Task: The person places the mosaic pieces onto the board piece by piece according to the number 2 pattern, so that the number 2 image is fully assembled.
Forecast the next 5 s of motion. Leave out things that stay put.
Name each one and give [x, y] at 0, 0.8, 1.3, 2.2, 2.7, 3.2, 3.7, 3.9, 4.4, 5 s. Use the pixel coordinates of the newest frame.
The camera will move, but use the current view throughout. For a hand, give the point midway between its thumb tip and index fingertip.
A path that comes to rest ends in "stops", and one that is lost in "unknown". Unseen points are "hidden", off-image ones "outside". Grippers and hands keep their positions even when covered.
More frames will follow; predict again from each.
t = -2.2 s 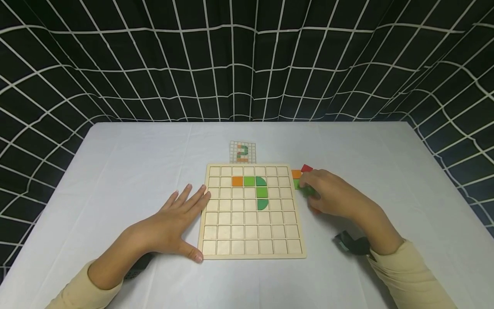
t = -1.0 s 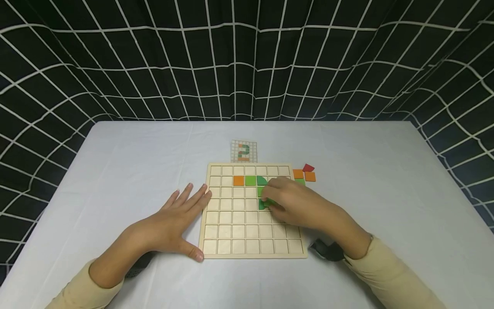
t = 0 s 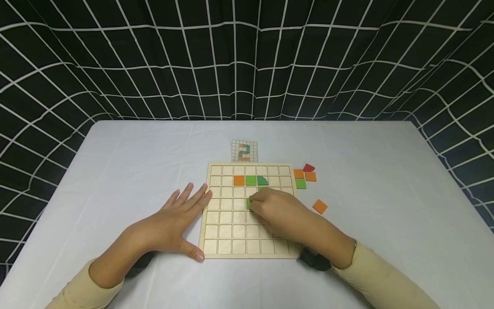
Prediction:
red quarter-circle tile: [309, 167] [309, 167] [316, 176] [327, 190] [324, 188] [317, 189] [305, 195] [299, 197] [282, 199] [259, 202]
right hand: [262, 213] [287, 199] [319, 178] [334, 190] [332, 192] [327, 194] [317, 200] [311, 202] [292, 203] [269, 206]

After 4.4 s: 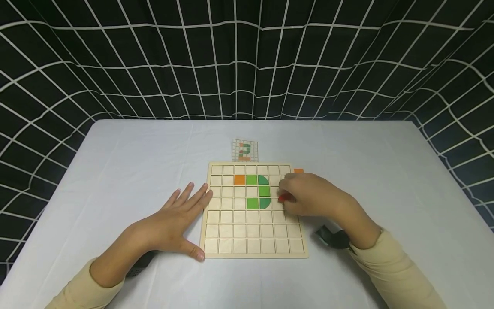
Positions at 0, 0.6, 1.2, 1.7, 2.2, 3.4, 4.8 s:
red quarter-circle tile: [283, 198] [259, 202] [244, 205] [238, 205] stops
green square tile: [301, 183] [301, 183] [301, 183] [301, 183] [301, 183] [301, 183] [302, 195]
right hand: [293, 203] [270, 205] [254, 207] [248, 208] [249, 209] [290, 205] [308, 196]

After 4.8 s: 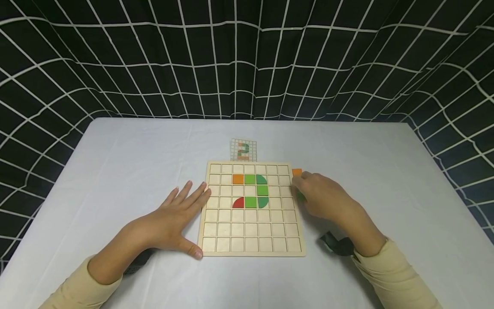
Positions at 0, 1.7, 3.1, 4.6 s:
green square tile: [299, 194] [249, 218] [237, 215] [238, 215]
right hand: [306, 195] [257, 220] [239, 253] [236, 260]

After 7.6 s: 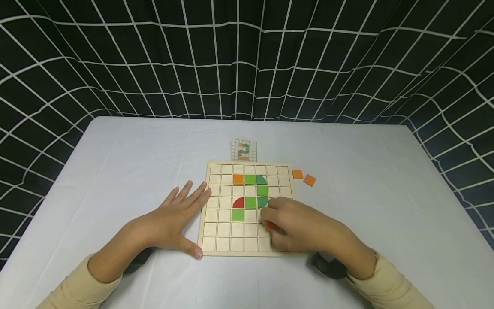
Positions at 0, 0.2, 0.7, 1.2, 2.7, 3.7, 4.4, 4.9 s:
orange square tile: [271, 227] [263, 232] [249, 233] [242, 230] [237, 230] stops
right hand: [279, 230] [271, 236] [257, 236] [249, 235] [250, 253] [303, 180] stops

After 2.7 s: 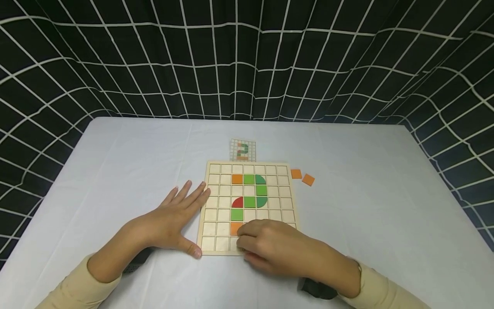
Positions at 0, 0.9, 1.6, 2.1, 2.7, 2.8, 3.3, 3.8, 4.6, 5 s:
orange square tile: [296, 173] [297, 174] [296, 179] [296, 181] [293, 181] [292, 182] [282, 196] [273, 208] [257, 222] [252, 226]
right hand: [249, 252] [302, 179] [302, 180] [302, 180] [298, 182] [297, 183] [289, 199] [282, 211] [263, 222] [259, 228]

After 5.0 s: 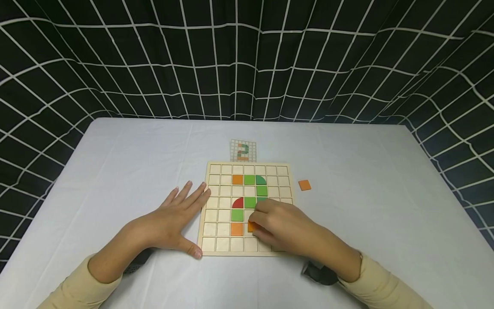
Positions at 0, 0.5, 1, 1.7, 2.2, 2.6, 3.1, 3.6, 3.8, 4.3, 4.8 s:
orange square tile: [305, 185] [305, 185] [305, 185] [305, 185] [305, 185] [304, 185] [303, 186] [302, 187] [300, 188] [292, 195] [283, 202]
right hand: [260, 228] [256, 231] [254, 235] [256, 237] [281, 213] [310, 190] [309, 190] [309, 192] [306, 192] [298, 199] [289, 205]

